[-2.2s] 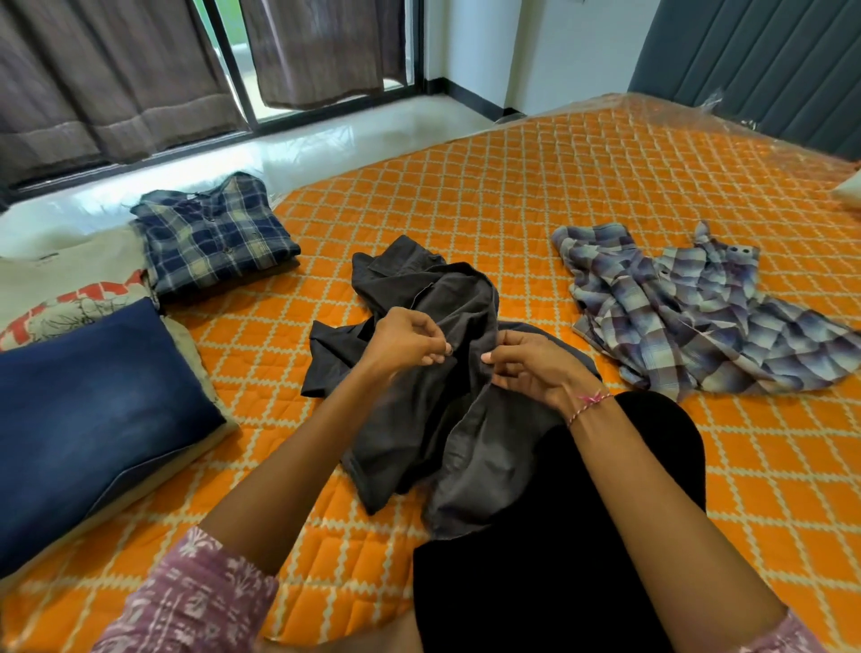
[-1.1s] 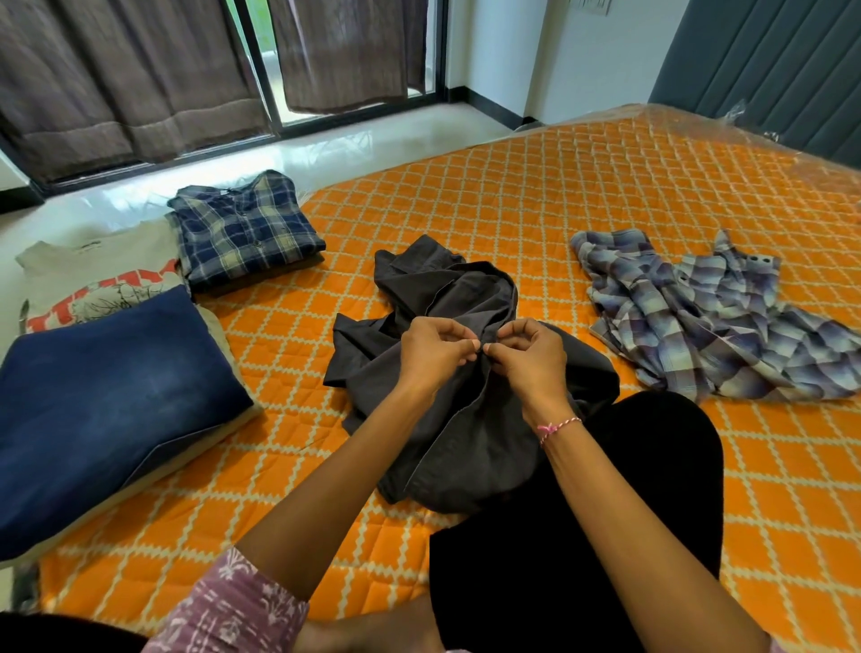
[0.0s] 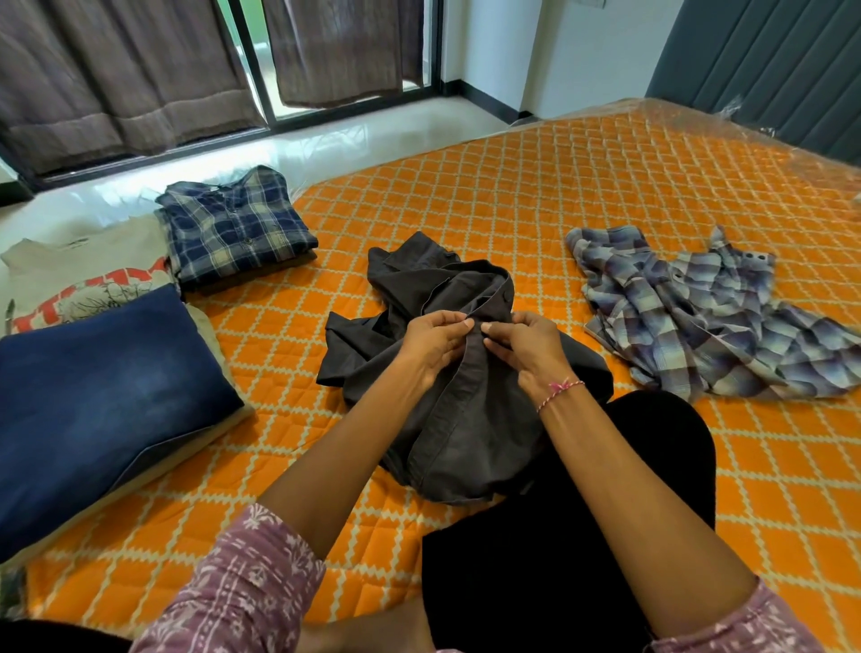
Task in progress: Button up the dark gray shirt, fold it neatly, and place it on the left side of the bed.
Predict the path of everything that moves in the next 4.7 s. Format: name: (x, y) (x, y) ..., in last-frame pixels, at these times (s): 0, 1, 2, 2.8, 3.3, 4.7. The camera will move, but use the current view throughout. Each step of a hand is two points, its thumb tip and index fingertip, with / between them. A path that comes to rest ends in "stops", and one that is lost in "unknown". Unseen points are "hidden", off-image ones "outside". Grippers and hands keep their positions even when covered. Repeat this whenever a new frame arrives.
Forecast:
left hand: (471, 324)/(470, 320) (502, 357)/(499, 359) (487, 373)/(468, 358) (458, 358)/(466, 358) (468, 357)/(468, 364) (470, 361)/(477, 361)
right hand: (481, 331)/(508, 323) (526, 313)/(538, 317) (506, 369)/(519, 385) (475, 358)/(472, 362) (475, 363)/(470, 364) (481, 359)/(480, 365)

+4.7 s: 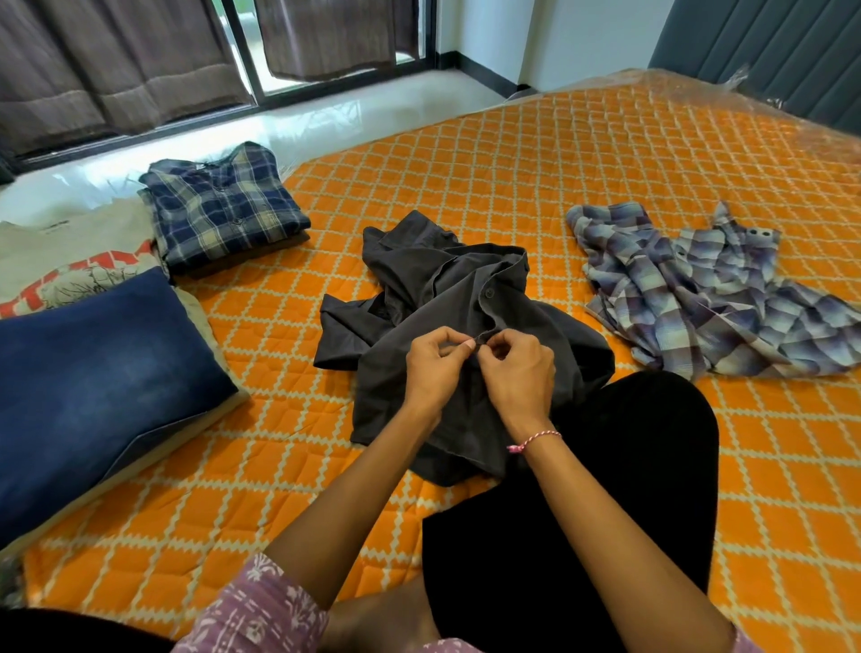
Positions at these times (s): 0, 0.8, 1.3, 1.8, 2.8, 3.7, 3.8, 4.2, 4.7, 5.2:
dark gray shirt: (460, 337) (459, 339) (461, 340) (460, 342) (453, 351) (441, 341) (443, 331) (453, 260) (450, 155) (489, 132)
left hand: (469, 344)/(476, 344) (473, 339)/(466, 342) (472, 331)/(480, 344) (479, 328)/(482, 334) (454, 392)/(455, 387) (390, 249)/(393, 251) (384, 223)/(392, 230) (341, 129)/(320, 122) outside outside
right hand: (480, 342)/(480, 347) (476, 347)/(478, 353) (480, 339)/(480, 345) (484, 332)/(483, 331) (507, 287)/(515, 285) (472, 251)/(475, 251) (480, 216)/(480, 220) (541, 77)/(535, 88) outside outside

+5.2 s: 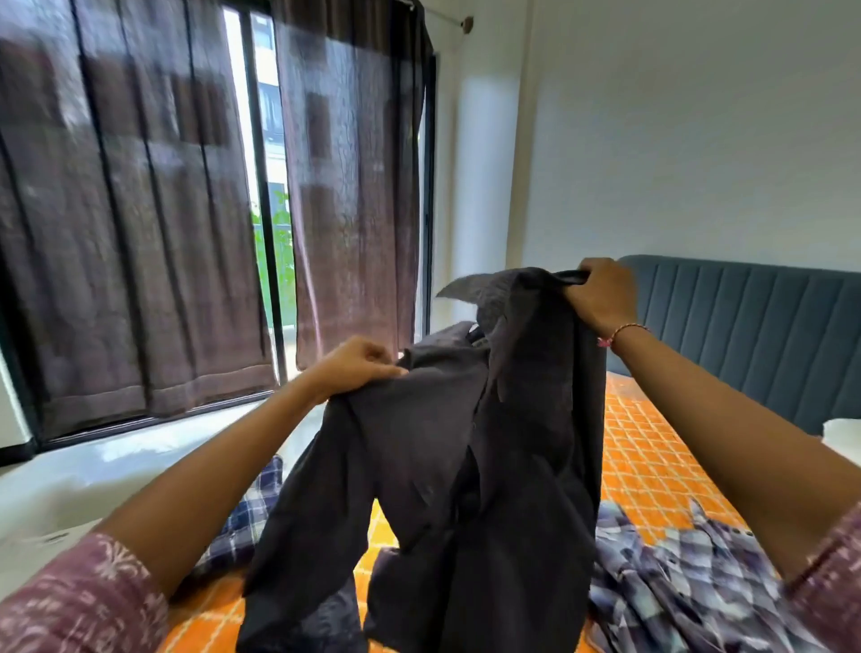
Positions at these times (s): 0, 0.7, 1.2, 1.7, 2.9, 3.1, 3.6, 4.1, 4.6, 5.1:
dark gray shirt: (457, 485) (462, 502) (464, 505) (454, 501) (470, 520) (476, 518) (463, 387) (463, 419) (459, 516) (451, 386)
left hand: (404, 374)/(383, 383) (406, 390)/(411, 387) (397, 373)/(381, 386) (334, 364)/(333, 372) (357, 383)/(365, 384) (381, 375)/(401, 367) (364, 267)/(373, 267) (347, 312)/(346, 309) (357, 438)/(373, 444) (368, 291)/(380, 297)
right hand: (570, 284)/(575, 293) (561, 309)/(545, 311) (554, 333)/(548, 350) (516, 355)/(524, 354) (590, 367)/(575, 364) (551, 368)/(554, 365) (594, 251)/(582, 249) (595, 294)/(584, 281) (543, 423)/(552, 428) (534, 281)/(523, 267)

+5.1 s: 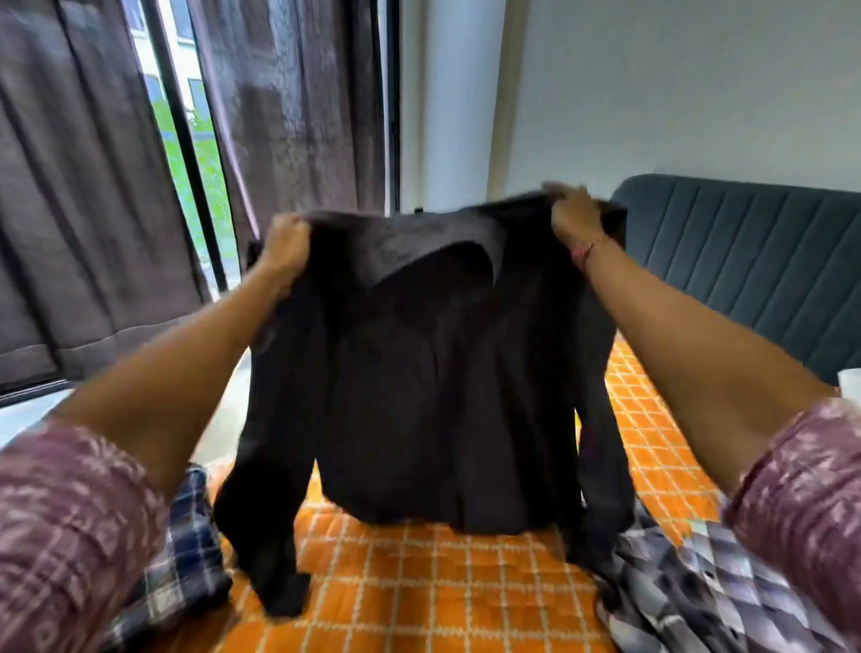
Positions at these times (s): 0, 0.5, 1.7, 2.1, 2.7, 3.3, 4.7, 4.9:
dark gray shirt: (437, 377) (436, 371) (416, 562) (427, 641) (438, 649) outside outside outside
left hand: (301, 234)/(322, 243) (292, 402)/(302, 368) outside outside outside outside outside outside
right hand: (564, 215)/(544, 192) (585, 375)/(563, 342) outside outside outside outside/(326, 596) outside outside

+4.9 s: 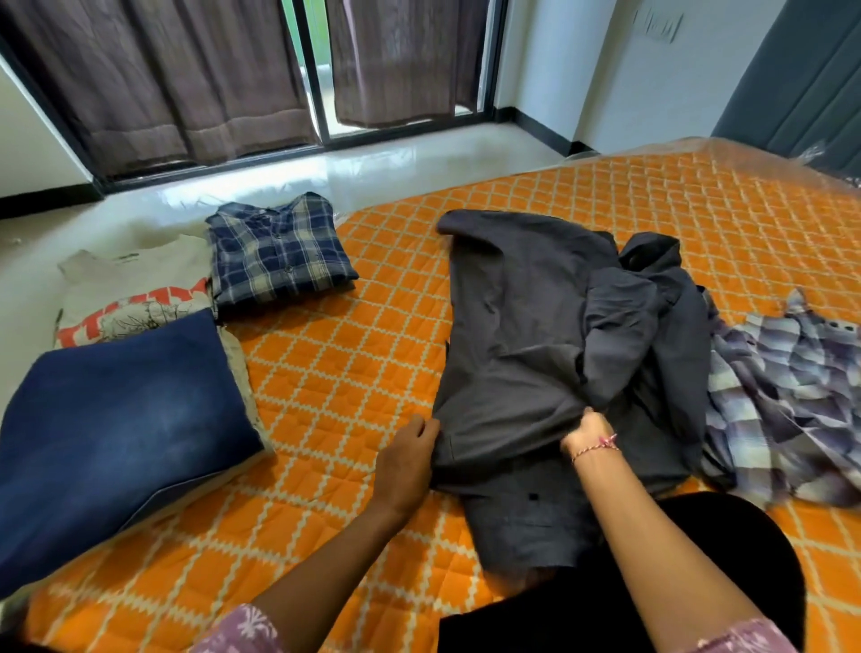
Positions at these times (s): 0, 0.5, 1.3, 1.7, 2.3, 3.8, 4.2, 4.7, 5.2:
dark gray shirt: (552, 370) (527, 361) (520, 387) (527, 353) (515, 327) (508, 307) (511, 313) (520, 324) (514, 349)
left hand: (424, 446)/(432, 434) (368, 449)/(358, 409) (454, 390)/(431, 363) (450, 392)/(420, 367) (444, 247)/(426, 251) (448, 236)/(450, 249) (444, 237)/(446, 246) (453, 232)/(450, 238) (448, 290)/(442, 307)
right hand: (569, 396)/(564, 387) (451, 452)/(451, 391) (483, 352)/(485, 348) (474, 323)/(474, 326) (477, 228)/(477, 230) (459, 193)/(465, 189) (481, 212)/(488, 230) (499, 241)/(504, 241) (471, 292)/(471, 311)

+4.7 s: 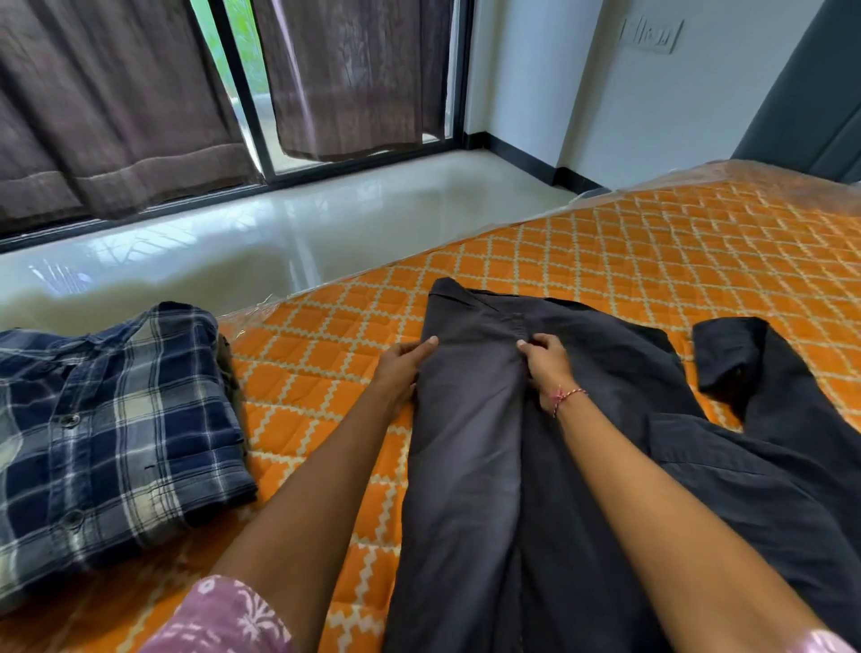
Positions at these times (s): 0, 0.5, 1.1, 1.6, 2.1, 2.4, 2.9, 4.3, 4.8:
dark gray shirt: (572, 505) (585, 601) outside outside outside outside outside (581, 593) outside
left hand: (440, 340)/(435, 348) (443, 471)/(432, 491) (430, 577)/(399, 600) outside outside outside (743, 598)/(753, 622) (458, 472)/(464, 464) (486, 637)/(471, 648)
right hand: (515, 344)/(521, 340) (486, 472)/(486, 500) (533, 579)/(552, 592) outside outside outside (790, 571)/(796, 564) (529, 436)/(529, 444) (601, 597)/(599, 622)

